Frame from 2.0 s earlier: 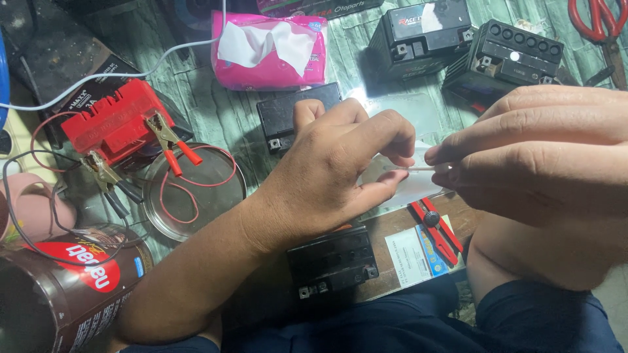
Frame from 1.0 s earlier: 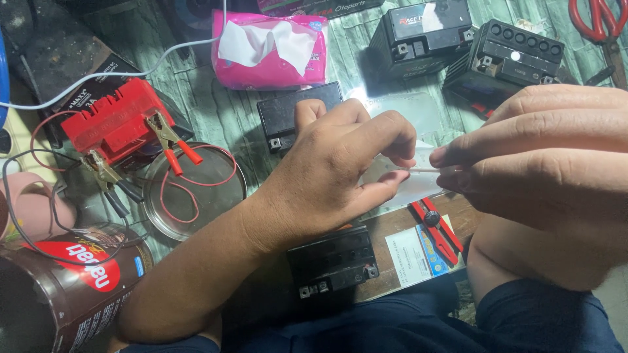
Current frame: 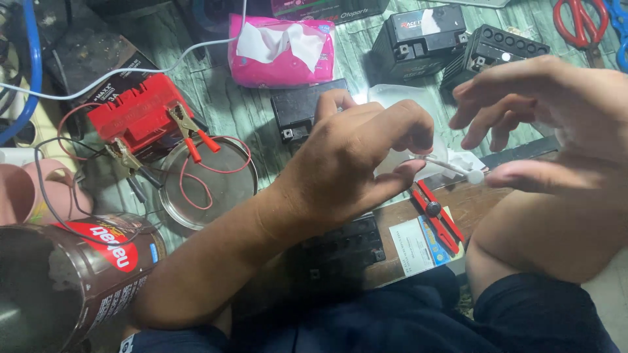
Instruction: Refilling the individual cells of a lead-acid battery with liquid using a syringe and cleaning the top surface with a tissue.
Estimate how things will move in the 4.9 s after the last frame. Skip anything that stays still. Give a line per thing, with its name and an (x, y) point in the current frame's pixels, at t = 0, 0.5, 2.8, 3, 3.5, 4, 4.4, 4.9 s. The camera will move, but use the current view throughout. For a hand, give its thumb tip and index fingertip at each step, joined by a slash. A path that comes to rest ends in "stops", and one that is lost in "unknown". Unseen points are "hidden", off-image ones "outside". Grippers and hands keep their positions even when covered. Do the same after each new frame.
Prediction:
thin syringe with white plunger: (428, 160) (451, 182) (414, 330) (419, 327) (431, 290) (428, 272) (415, 275) (405, 271)
left hand: (416, 161)/(418, 146) (437, 186)/(443, 171) unknown
right hand: (487, 185)/(462, 95) (494, 217)/(431, 177) outside/(418, 323) outside/(422, 320) (515, 324)/(440, 291) (499, 292)/(435, 271) (481, 290)/(420, 268) (466, 315)/(410, 262)

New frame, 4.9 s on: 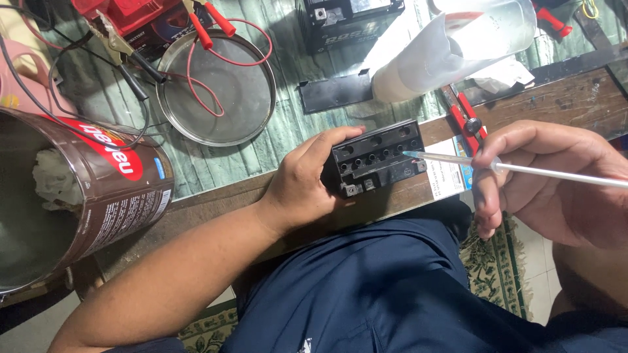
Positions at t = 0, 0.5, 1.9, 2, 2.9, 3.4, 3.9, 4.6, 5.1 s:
thin syringe with white plunger: (489, 164) (484, 163) (479, 164) (479, 165) (476, 162) (473, 163) (469, 162) (464, 162) (458, 161)
right hand: (614, 187)/(480, 163) (610, 191)/(475, 163) (597, 170)/(473, 163) (598, 166)/(474, 163) (572, 165)/(474, 160) (557, 165)/(474, 161) (546, 165)/(476, 159) (528, 167)/(477, 161) (514, 167)/(477, 164)

